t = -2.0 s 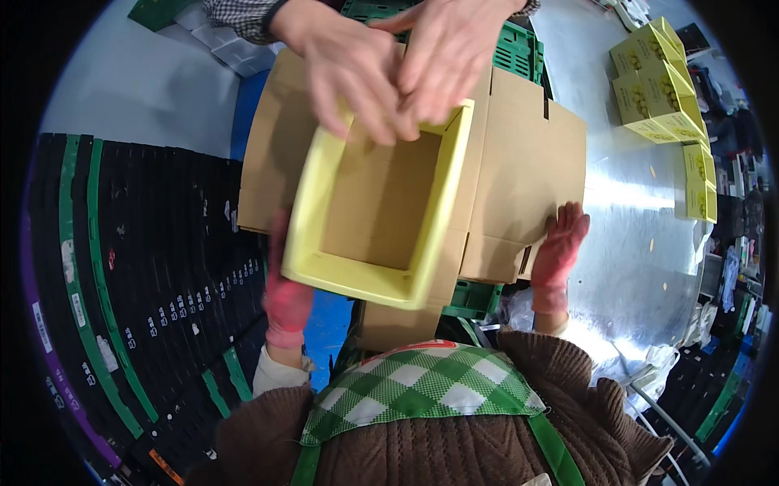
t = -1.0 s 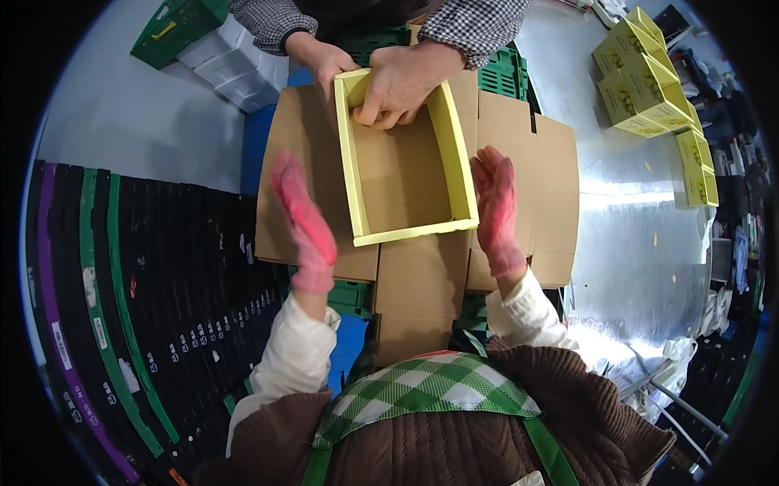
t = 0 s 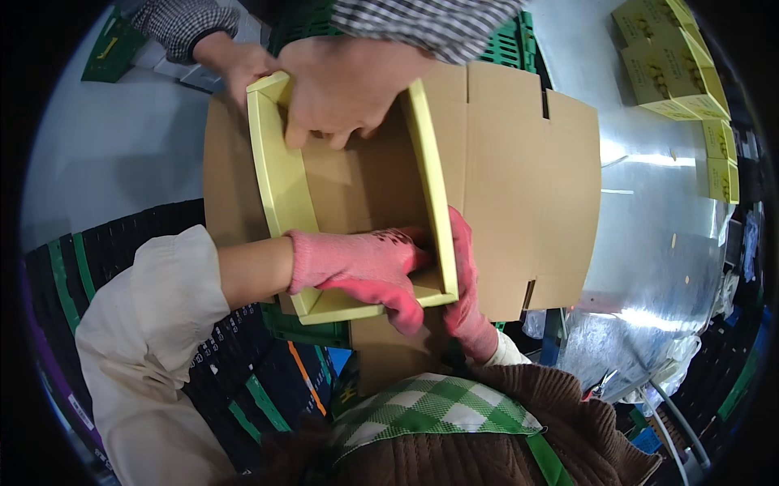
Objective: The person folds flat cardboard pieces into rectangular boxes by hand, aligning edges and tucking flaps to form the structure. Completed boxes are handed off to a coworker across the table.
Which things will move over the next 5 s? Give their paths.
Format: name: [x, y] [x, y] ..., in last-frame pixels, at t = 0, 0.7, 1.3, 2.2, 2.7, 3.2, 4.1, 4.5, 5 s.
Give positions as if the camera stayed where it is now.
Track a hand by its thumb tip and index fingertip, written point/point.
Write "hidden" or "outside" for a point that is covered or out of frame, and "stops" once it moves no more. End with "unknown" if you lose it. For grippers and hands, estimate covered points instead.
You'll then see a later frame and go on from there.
yellow cardboard box: [355, 200] outside stops
yellow cardboard box: [404, 188] [413, 180] [409, 158] [401, 116] [388, 154] [388, 118] [375, 120] [380, 122] [365, 167]
left hand: [412, 325]/[449, 292] [251, 241]/[215, 224] [335, 248]/[310, 212] [396, 247]/[411, 196] [339, 314]/[336, 278] [392, 251]/[351, 215] [327, 249]/[326, 190] [378, 243]/[356, 206] [427, 316]/[426, 311]
right hand: [448, 269]/[441, 209] [572, 250]/[585, 245] [460, 256]/[478, 241] [423, 230]/[446, 177] [460, 321]/[453, 296] [423, 258]/[401, 231] [444, 202]/[464, 141] [445, 255]/[399, 203] [421, 313]/[408, 289]

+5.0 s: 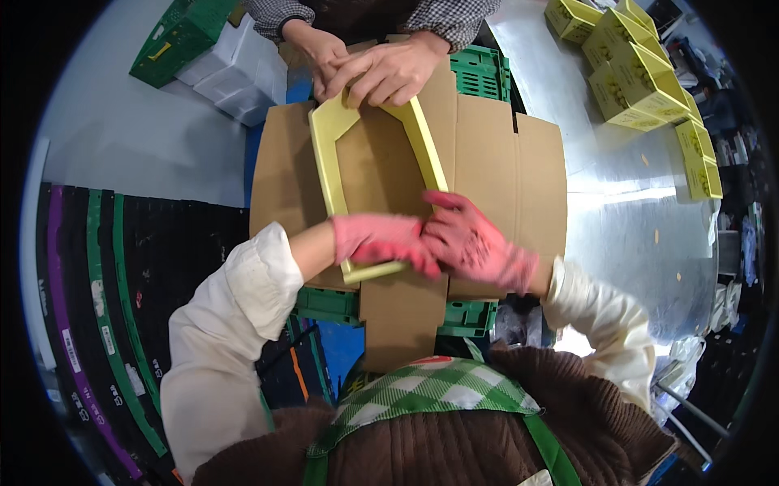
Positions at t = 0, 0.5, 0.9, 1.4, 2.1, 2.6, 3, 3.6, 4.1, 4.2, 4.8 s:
yellow cardboard box: [381, 180] [377, 209] [383, 209] [375, 212] [376, 212] [394, 229] [402, 210] [397, 197] [405, 193] [399, 189] [420, 103]
left hand: [431, 270]/[430, 272] [424, 289]/[448, 281] [440, 288]/[431, 272] [429, 297]/[431, 280] [394, 312]/[399, 259] [352, 272]/[349, 242] [332, 228]/[340, 200] [288, 234]/[289, 204] [330, 231]/[321, 199] [324, 245]/[317, 216] [209, 307]/[200, 289]
right hand: [426, 268]/[415, 246] [423, 275]/[444, 201] [429, 278]/[446, 204] [480, 198]/[457, 176] [448, 280]/[418, 252] [434, 311]/[385, 294] [417, 313]/[371, 276] [404, 296]/[365, 270] [407, 280]/[381, 265] [403, 280]/[389, 263] [465, 274]/[491, 237]

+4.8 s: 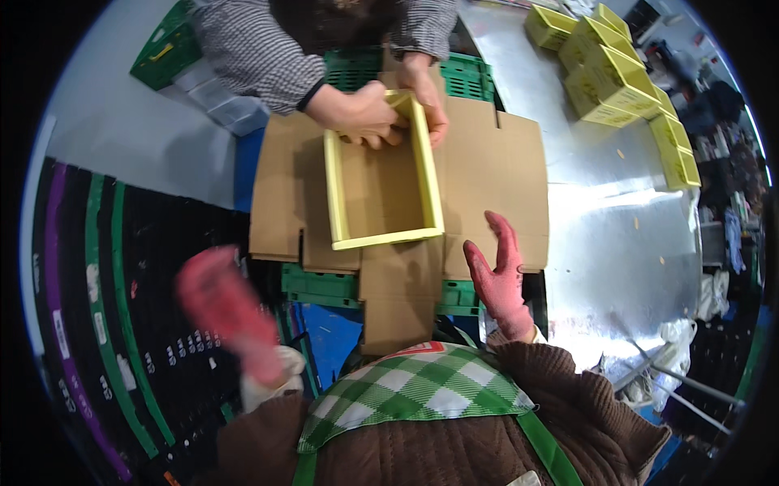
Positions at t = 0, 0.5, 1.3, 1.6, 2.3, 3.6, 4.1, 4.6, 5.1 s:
yellow cardboard box: [402, 194] [402, 194] [405, 193] [410, 190] [410, 184] [408, 186] [404, 179] [386, 168] [404, 172]
right hand: [462, 248]/[484, 213] [444, 258]/[454, 231] [538, 220]/[561, 223] [531, 226]/[541, 228] [546, 224]/[561, 229] [506, 204]/[514, 177] [485, 218]/[505, 213] [435, 199]/[450, 158] [469, 256]/[444, 233]

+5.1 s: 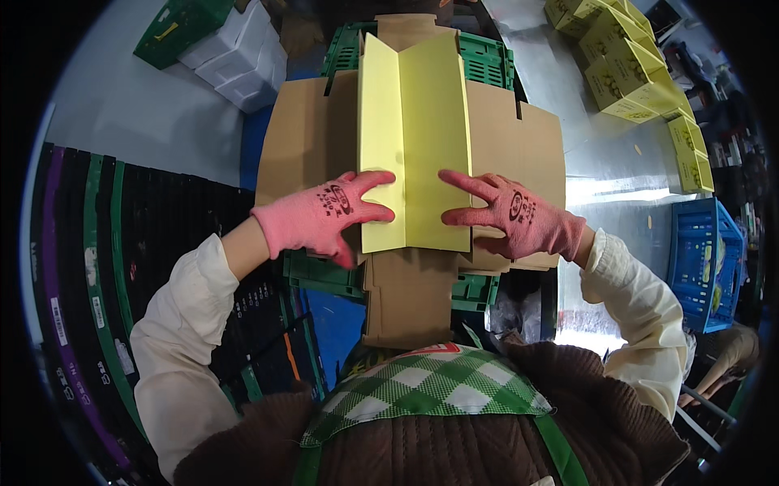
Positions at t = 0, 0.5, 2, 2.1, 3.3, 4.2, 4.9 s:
yellow cardboard box: [414, 152] [409, 141] [410, 124] [410, 124] [396, 156] [412, 143] [417, 143]
left hand: [344, 259]/[381, 217] [370, 196]/[341, 191] [417, 184]/[385, 147] [419, 182]/[387, 148] [422, 259]/[443, 225] [359, 221]/[350, 191] [361, 196]/[372, 175]
right hand: [480, 244]/[455, 219] [466, 202]/[485, 183] [446, 178]/[456, 124] [446, 189]/[448, 128] [426, 226]/[451, 160] [400, 245]/[399, 226] [421, 235]/[408, 215]

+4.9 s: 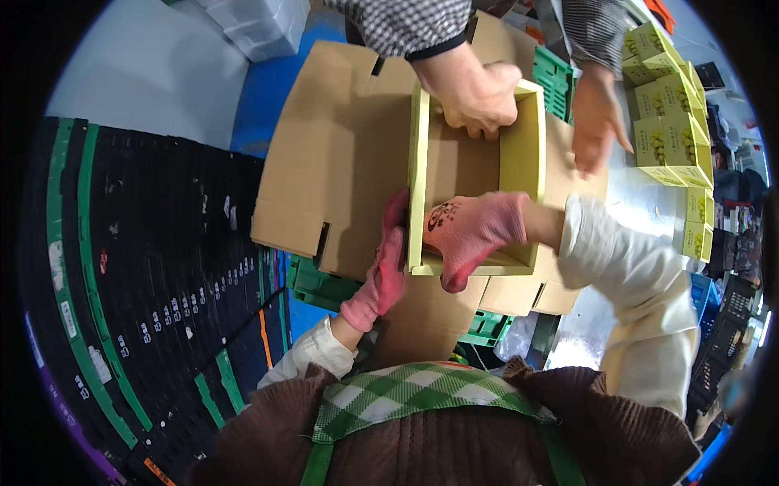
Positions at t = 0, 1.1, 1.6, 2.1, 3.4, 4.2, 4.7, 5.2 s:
yellow cardboard box: [475, 179] [643, 103] stops
yellow cardboard box: [432, 182] [444, 184] [442, 186] [442, 186] [451, 189] [463, 181] [456, 184] [449, 169]
left hand: [395, 226]/[406, 193] [297, 174]/[256, 158] [286, 176]/[251, 167] [284, 176]/[248, 166] [375, 216]/[337, 177] [420, 240]/[450, 186] [404, 267]/[415, 237] [436, 262]/[420, 232]
right hand: [454, 284]/[438, 249] [567, 260]/[572, 257] [563, 271]/[572, 269] [563, 272]/[575, 269] [521, 251]/[546, 241] [507, 253]/[527, 217] [499, 293]/[518, 266] [498, 278]/[512, 240]

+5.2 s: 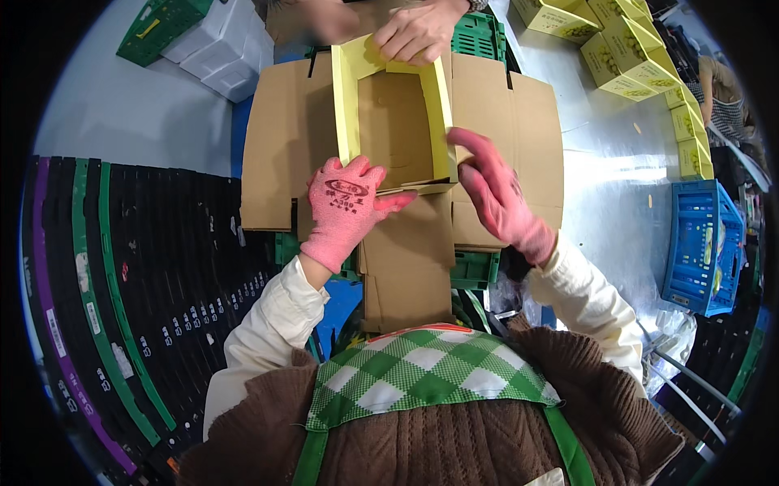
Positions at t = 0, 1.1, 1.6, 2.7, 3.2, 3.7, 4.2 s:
yellow cardboard box: [393, 122] [408, 117] [405, 124] [397, 138] [401, 123] [406, 129] [409, 124]
left hand: [400, 203]/[377, 176] [401, 173]/[389, 141] [439, 205]/[427, 181] [430, 234]/[456, 208] [323, 184]/[319, 155] [357, 179]/[364, 154] [356, 173]/[360, 149]
right hand: [454, 197]/[452, 155] [453, 189]/[453, 136] [462, 205]/[447, 186] [442, 201]/[455, 142] [412, 232]/[399, 186] [440, 241]/[392, 218] [420, 219]/[395, 203]

